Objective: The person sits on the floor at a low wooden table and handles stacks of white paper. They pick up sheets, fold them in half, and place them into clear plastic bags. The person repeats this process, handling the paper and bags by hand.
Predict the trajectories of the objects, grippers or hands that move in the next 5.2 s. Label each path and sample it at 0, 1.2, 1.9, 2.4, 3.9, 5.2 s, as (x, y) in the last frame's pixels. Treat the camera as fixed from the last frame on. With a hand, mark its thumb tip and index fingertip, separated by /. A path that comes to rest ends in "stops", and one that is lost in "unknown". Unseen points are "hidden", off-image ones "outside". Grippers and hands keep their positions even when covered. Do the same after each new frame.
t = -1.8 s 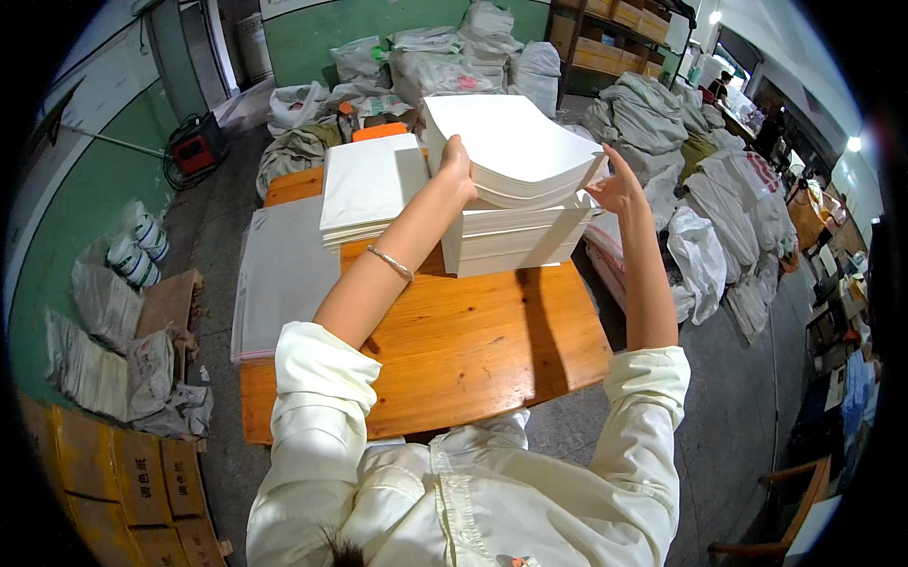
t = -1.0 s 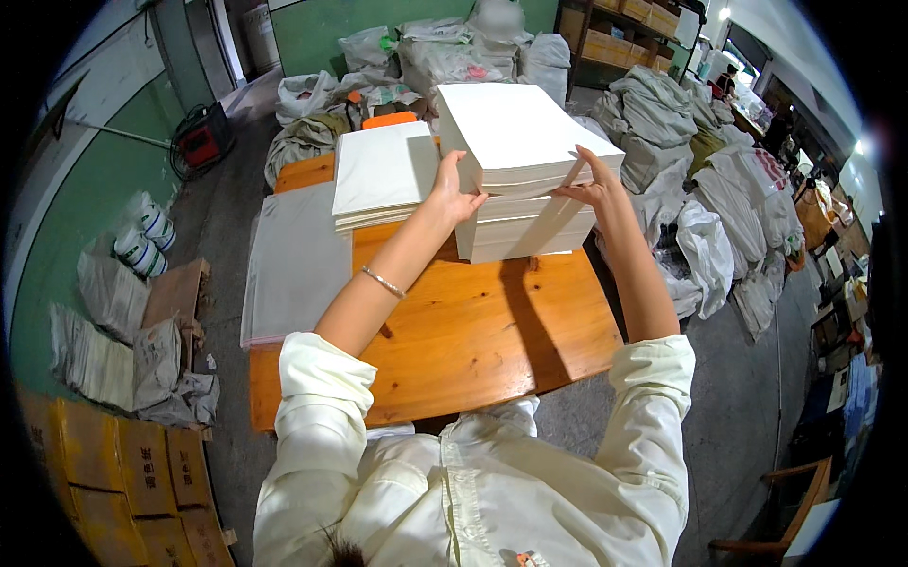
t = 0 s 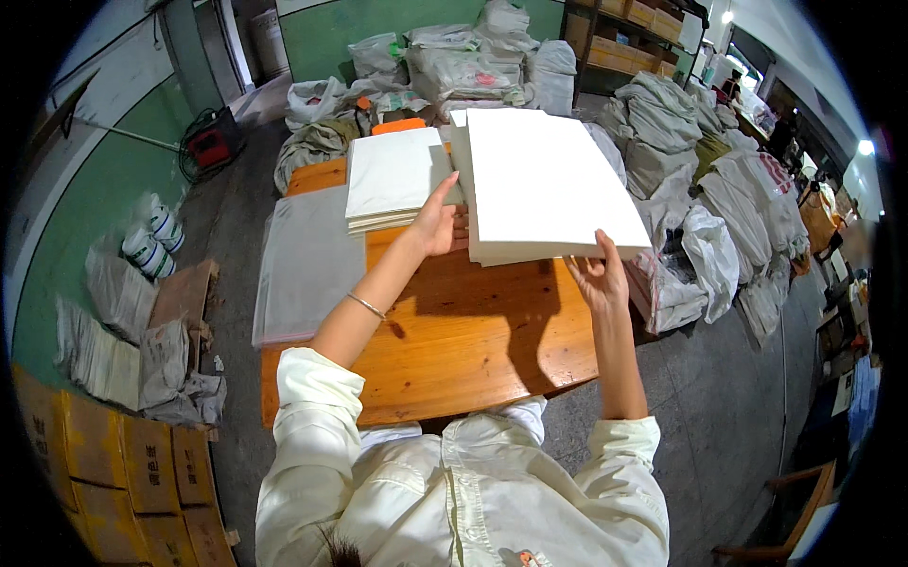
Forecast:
batch of white paper sheets: (546, 184) (558, 240) (582, 239) (571, 215) (385, 406) (401, 398)
left hand: (451, 172)/(480, 211) (463, 159)/(461, 178) (473, 177)/(505, 222) (475, 150)/(484, 161) (325, 467)/(311, 453) (267, 464)/(302, 479)
right hand: (595, 232)/(590, 232) (597, 312)/(610, 299) (638, 290)/(653, 269) (614, 244)/(653, 217) (473, 372)/(453, 346) (488, 353)/(479, 347)

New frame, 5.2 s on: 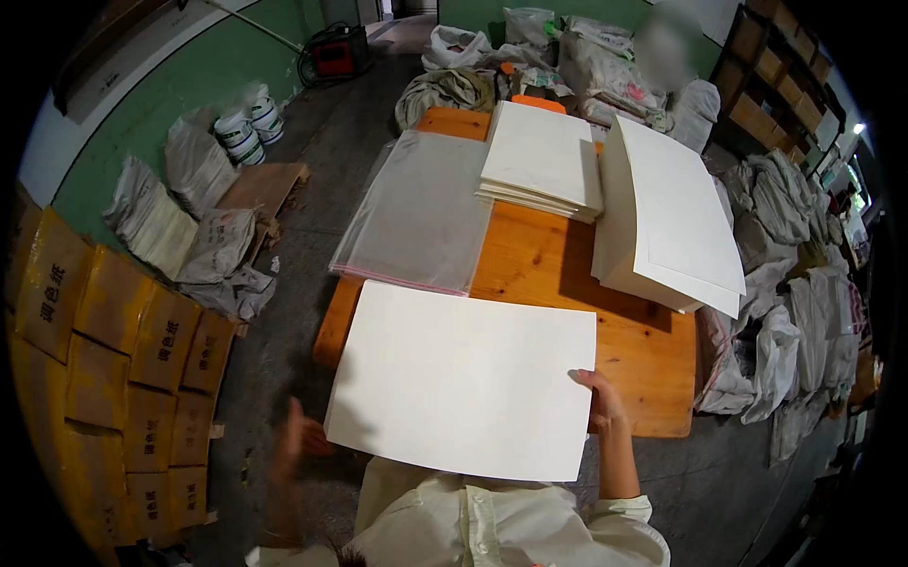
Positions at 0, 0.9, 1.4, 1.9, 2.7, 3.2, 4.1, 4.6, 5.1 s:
batch of white paper sheets: (468, 383) (471, 380) (467, 380) (468, 380) (465, 371) (467, 374) (463, 377) (475, 384) (501, 323)
stack of clear plastic bags: (420, 210) (423, 210) (420, 210) (421, 207) (437, 202) stops
left hand: (297, 395)/(325, 421) (369, 206)/(369, 218) (366, 220)/(362, 224) (361, 225)/(344, 217) (447, 465)/(482, 406) (434, 451)/(450, 396) (340, 380)/(347, 370) (361, 416)/(350, 379) (383, 346)/(378, 309)
right hand: (576, 375)/(565, 362) (569, 371)/(568, 359) (567, 369)/(563, 359) (567, 367)/(561, 360) (557, 356)/(569, 331) (590, 377)/(605, 353) (579, 441)/(553, 437) (571, 456)/(559, 432) (601, 400)/(590, 370)

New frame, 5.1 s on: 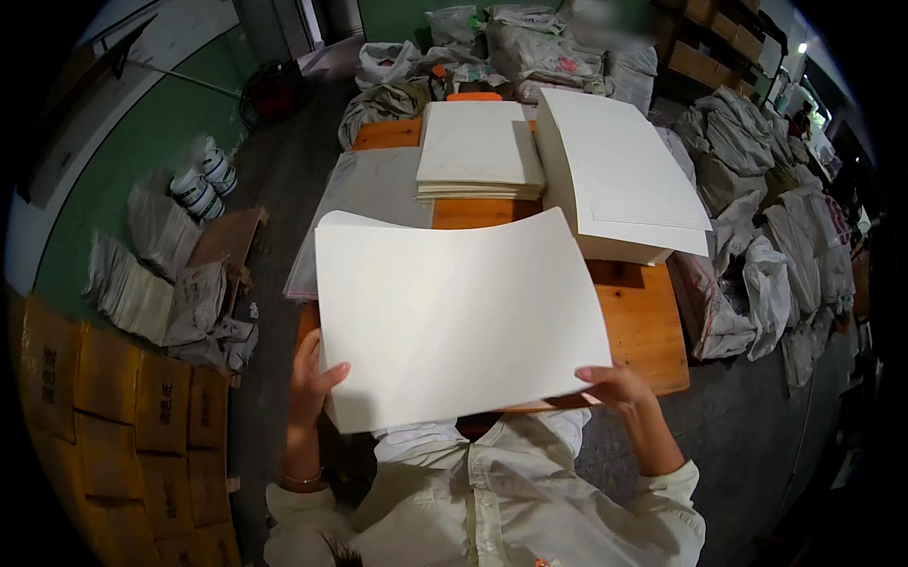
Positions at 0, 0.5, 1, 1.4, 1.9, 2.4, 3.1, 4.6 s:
left hand: (348, 364)/(338, 331) (353, 335)/(350, 325) (483, 305)/(472, 278) (520, 258)/(518, 280) (529, 281)/(525, 294) (526, 286)/(525, 300) (519, 276)/(526, 282) (518, 270)/(527, 290)
right hand: (579, 373)/(565, 346) (580, 347)/(575, 343) (563, 285)/(561, 279) (528, 302)/(555, 263) (525, 304)/(559, 272) (568, 293)/(568, 266) (546, 297)/(532, 276) (546, 302)/(528, 279)

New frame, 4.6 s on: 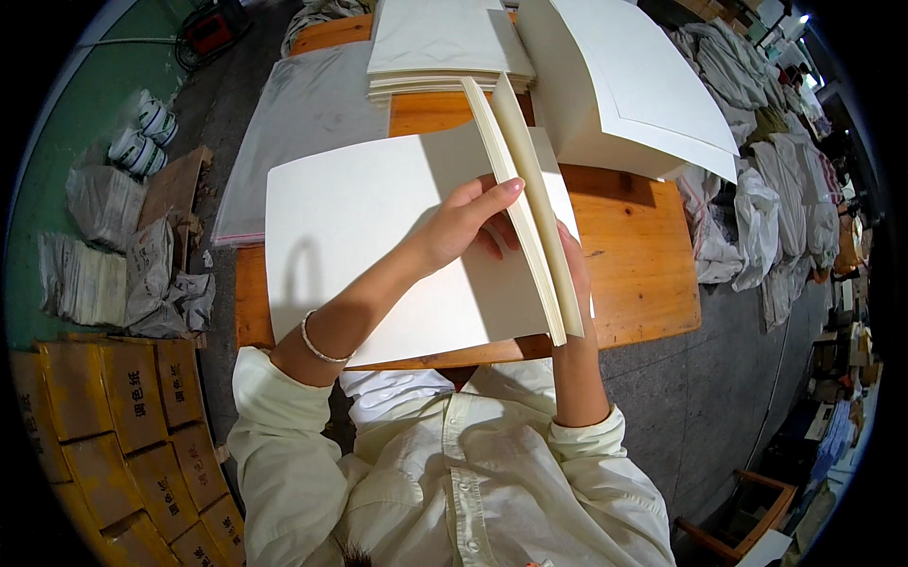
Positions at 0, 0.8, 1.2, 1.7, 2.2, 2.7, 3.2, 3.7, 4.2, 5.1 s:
batch of white paper sheets: (409, 241) (430, 236) (423, 237) (426, 238) (432, 240) (433, 243) (429, 245) stops
left hand: (518, 177)/(524, 205) (530, 225)/(522, 225) (523, 276)/(524, 203) (502, 334)/(517, 272) (482, 316)/(517, 290) (495, 345)/(514, 282) (490, 317)/(500, 275) (478, 309)/(493, 268) (495, 333)/(507, 278) (494, 339)/(514, 287)
right hand: (555, 221)/(524, 189) (623, 241)/(584, 223) (531, 323)/(561, 261) (570, 312)/(565, 276) (593, 261)/(599, 215) (566, 326)/(556, 249) (561, 299)/(575, 223) (565, 319)/(559, 246) (558, 299)/(573, 216) (561, 304)/(569, 227)

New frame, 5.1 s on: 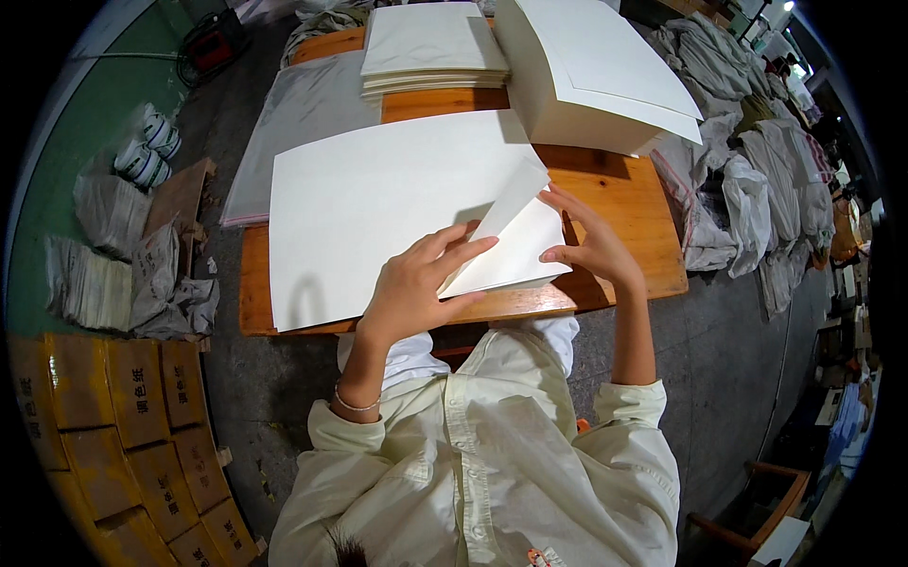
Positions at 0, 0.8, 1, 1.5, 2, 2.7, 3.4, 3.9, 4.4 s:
left hand: (477, 292)/(491, 239) (467, 274)/(488, 228) (473, 279)/(491, 233) (463, 264)/(489, 228) (478, 298)/(495, 240) (470, 279)/(481, 225) (459, 264)/(479, 221) (479, 298)/(494, 242) (448, 260)/(480, 221)
right hand: (541, 263)/(543, 193) (541, 267)/(548, 187) (535, 257)/(552, 178) (538, 261)/(549, 185) (531, 255)/(548, 177) (556, 234)/(549, 194) (553, 257)/(545, 212) (538, 259)/(543, 193) (544, 266)/(541, 200)

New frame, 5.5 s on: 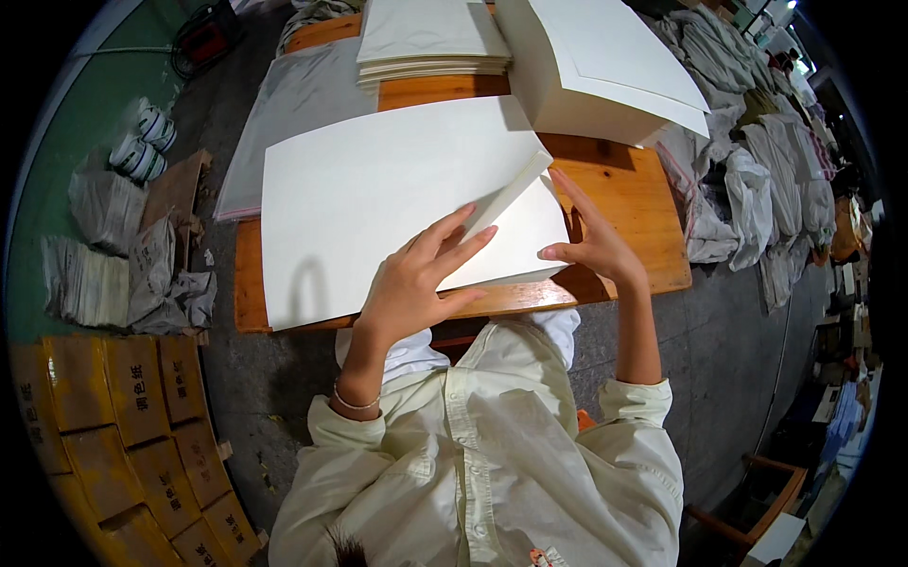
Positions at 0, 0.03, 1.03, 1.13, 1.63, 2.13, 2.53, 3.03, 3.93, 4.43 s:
left hand: (475, 295)/(492, 230) (475, 296)/(491, 229) (445, 255)/(484, 221) (445, 255)/(486, 221) (458, 264)/(485, 221) (473, 285)/(495, 232) (456, 261)/(481, 219) (453, 258)/(483, 215) (457, 263)/(483, 225) (473, 282)/(498, 239)

